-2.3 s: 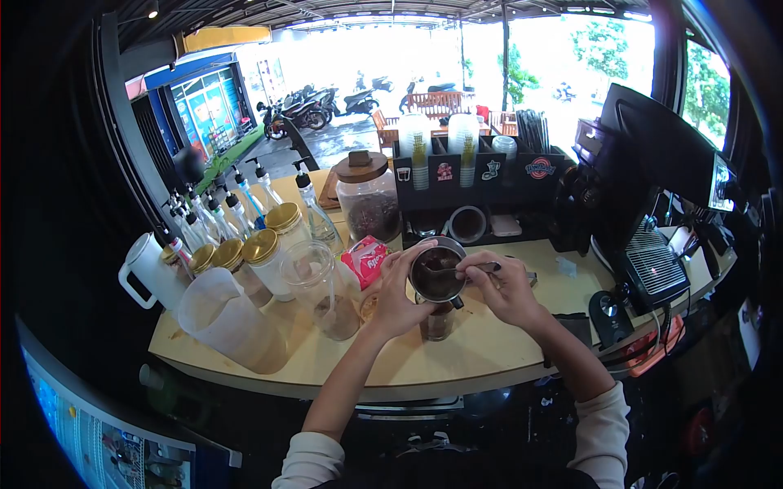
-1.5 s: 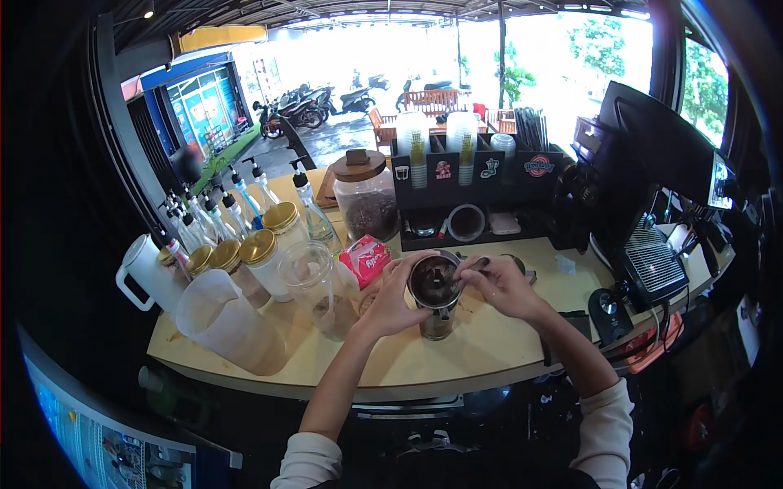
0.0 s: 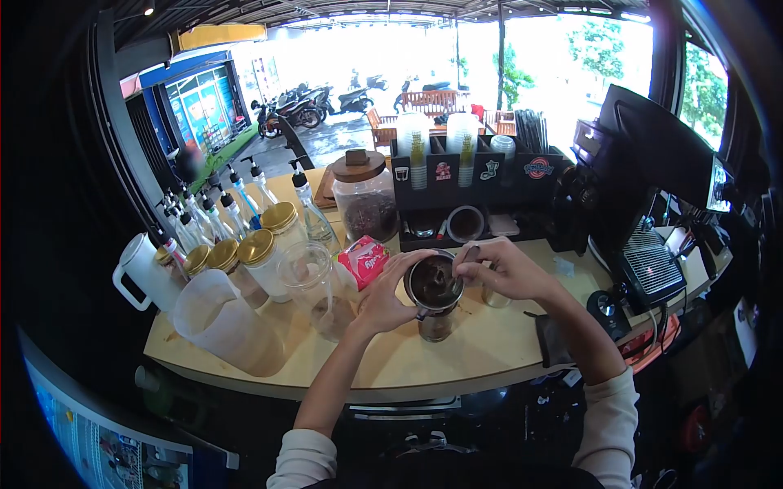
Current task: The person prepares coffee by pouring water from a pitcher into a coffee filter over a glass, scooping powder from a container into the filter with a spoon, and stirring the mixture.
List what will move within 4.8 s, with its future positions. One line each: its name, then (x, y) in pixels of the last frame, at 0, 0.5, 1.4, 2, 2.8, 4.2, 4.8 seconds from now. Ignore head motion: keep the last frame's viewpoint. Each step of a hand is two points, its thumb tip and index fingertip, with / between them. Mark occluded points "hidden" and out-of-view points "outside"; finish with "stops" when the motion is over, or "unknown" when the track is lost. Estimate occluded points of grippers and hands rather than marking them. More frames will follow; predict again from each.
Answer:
metal spoon: (458, 269) (457, 265) (455, 275) (454, 284) (452, 280) (456, 266) (444, 269)
left hand: (430, 311)/(430, 253) (434, 309)/(430, 252) (442, 304)/(421, 251) (451, 288)/(412, 259) (451, 290)/(408, 258) (427, 299)/(422, 248) (427, 306)/(426, 252)
right hand: (460, 269)/(456, 270) (458, 267)/(452, 264) (458, 270)/(453, 269) (453, 291)/(453, 283) (457, 277)/(450, 274) (461, 263)/(457, 270) (451, 270)/(451, 275)

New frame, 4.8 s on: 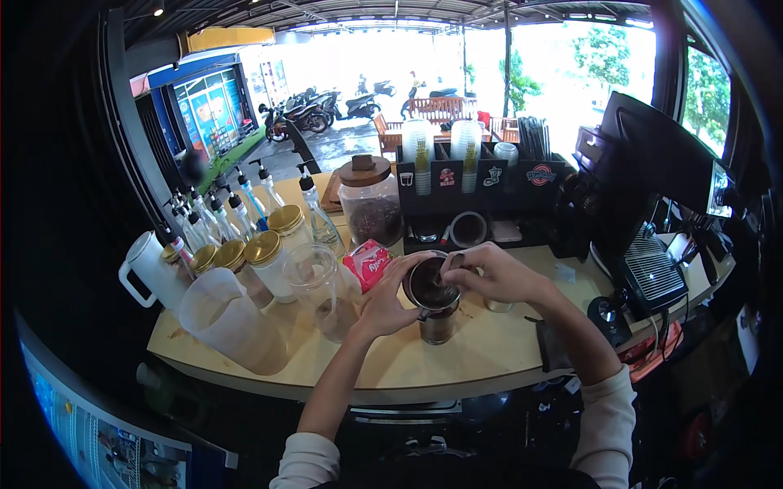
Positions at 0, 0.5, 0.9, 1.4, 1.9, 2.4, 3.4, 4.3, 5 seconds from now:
metal spoon: (445, 271) (451, 273) (453, 266) (448, 276) (462, 273) (458, 276) (412, 259) (400, 257) (404, 255)
small steel pitcher: (498, 303) (498, 303) (498, 303) (498, 303) (498, 303) (498, 303) (503, 286) (469, 247) (459, 246)
left hand: (428, 308)/(428, 255) (432, 311)/(432, 259) (429, 312)/(433, 260) (428, 314)/(428, 264) (450, 310)/(424, 264) (415, 289)/(403, 248) (408, 254)/(408, 247) (395, 250)/(392, 244) (396, 248)/(393, 240)
right hand: (451, 272)/(452, 277) (454, 271)/(453, 280) (453, 268)/(456, 275) (449, 277)/(447, 290) (470, 266)/(466, 272) (462, 275)/(457, 275) (526, 281)/(525, 290) (483, 229)/(498, 230) (468, 231)/(485, 227)

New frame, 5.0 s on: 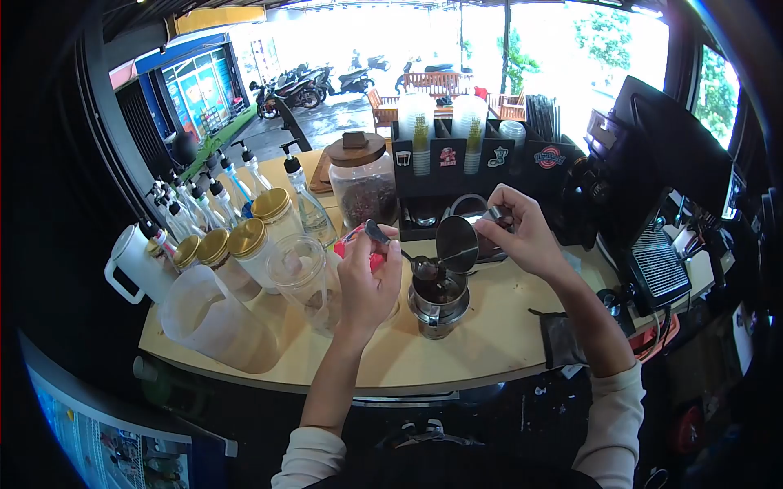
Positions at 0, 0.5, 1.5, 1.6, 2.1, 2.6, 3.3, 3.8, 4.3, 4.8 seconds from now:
steel drip coffee filter: (438, 290) (438, 290) (438, 290) (438, 290) (438, 290) (438, 290) (438, 290) (438, 290) (437, 287) (439, 274)
metal spoon: (401, 251) (404, 251) (400, 255) (402, 256) (416, 262) (401, 264) (417, 267) (462, 277) (459, 298) (470, 283)
small steel pitcher: (466, 242) (464, 242) (480, 235) (481, 235) (464, 241) (502, 244) (499, 285) stops
left hand: (393, 242)/(388, 233) (400, 244)/(395, 235) (395, 249)/(390, 236) (396, 247)/(392, 237) (413, 259)/(411, 244) (397, 262)/(398, 253) (413, 263)/(416, 256) (456, 285)/(465, 268) (432, 316)/(433, 258) (442, 306)/(442, 244)
right hand: (477, 224)/(495, 220) (474, 224)/(494, 222) (493, 218)/(512, 214) (494, 218)/(512, 216) (478, 226)/(500, 220) (523, 231)/(535, 235) (527, 284)/(532, 291) (472, 284)/(462, 254) (456, 304)/(453, 294) (483, 286)/(477, 278)

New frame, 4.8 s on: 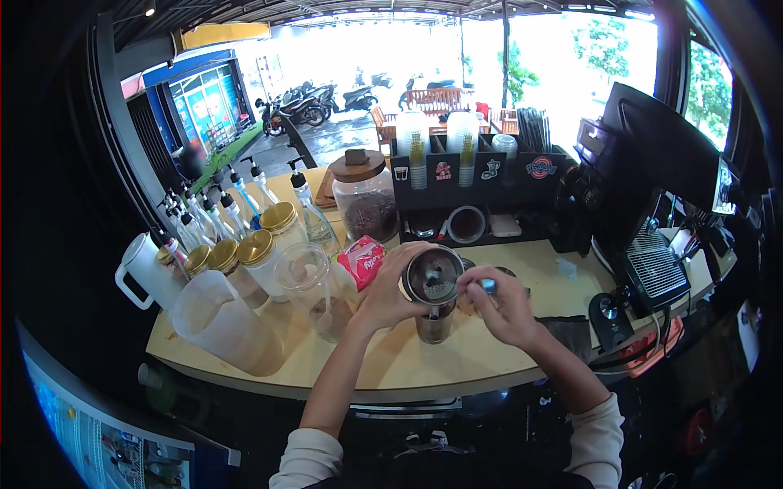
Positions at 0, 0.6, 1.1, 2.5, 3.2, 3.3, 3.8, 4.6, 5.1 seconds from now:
metal spoon: (459, 282) (452, 271) (447, 274) (464, 318) (467, 321) (467, 323) (472, 332) stops
clear jar of brown powder: (314, 292) (314, 292) (314, 292) (314, 292) (314, 292) (314, 292) (309, 293) (334, 302) (335, 304)
left hand: (436, 307)/(434, 249) (427, 308)/(437, 251) (427, 307)/(435, 250) (443, 305)/(423, 255) (426, 310)/(411, 256) (416, 305)/(402, 258) (335, 313)/(282, 300) (343, 333)/(303, 296) unknown
right hand: (470, 285)/(465, 277) (459, 266)/(456, 269) (451, 274)/(447, 280) (479, 331)/(473, 319) (476, 331)/(477, 323) (479, 330)/(481, 324) (423, 277)/(419, 272) (348, 312)/(335, 309) (347, 316)/(334, 312)

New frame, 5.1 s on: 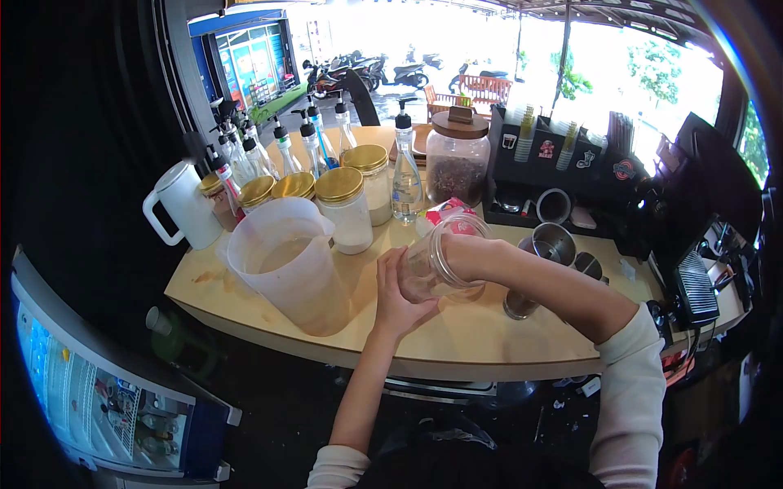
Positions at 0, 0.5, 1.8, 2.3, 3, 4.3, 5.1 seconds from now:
clear jar of brown powder: (437, 260) (438, 262) (425, 253) (400, 245) stops
white plastic scoop: hidden hidden (471, 231) (585, 228) (589, 238) (573, 231) (579, 253)
right hand: (441, 276)/(423, 271) (449, 275)/(441, 272) (501, 235)/(495, 222) (607, 239)/(602, 228) (608, 251)/(606, 238) (597, 246)/(594, 234) (608, 267)/(605, 252)

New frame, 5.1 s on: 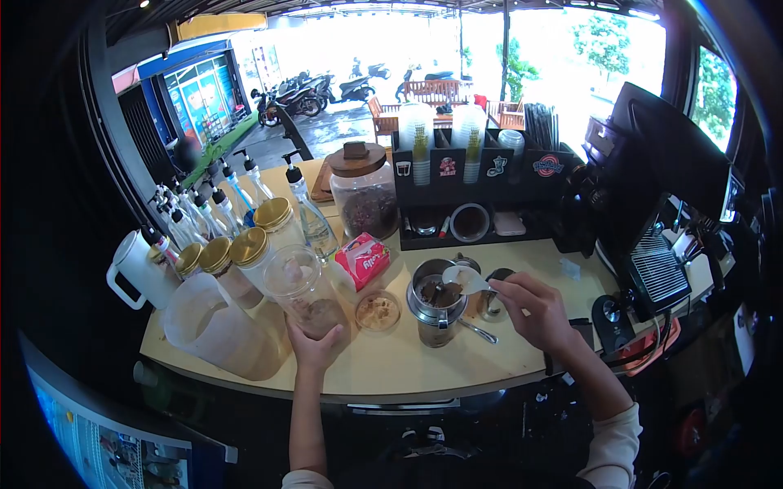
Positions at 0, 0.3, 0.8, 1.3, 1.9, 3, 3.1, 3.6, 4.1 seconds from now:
small steel pitcher: (497, 293) (497, 293) (497, 293) (497, 293) (497, 293) (500, 298) (500, 298) (498, 296) (509, 277)
white plastic scoop: (475, 282) (471, 281) (388, 262) (350, 285) (315, 308) stops
left hand: (339, 328)/(301, 300) (340, 327)/(300, 300) (339, 328)/(290, 304) (337, 327)/(292, 303) (310, 333)/(274, 324) (444, 326)/(429, 268) stops
right hand: (505, 296)/(496, 283) (501, 300)/(490, 287) (418, 272)/(405, 258) (307, 280)/(294, 281) (477, 271)/(470, 256) (526, 297)/(524, 303) (525, 298)/(523, 305) (521, 301)/(522, 311) (538, 262)/(547, 268)

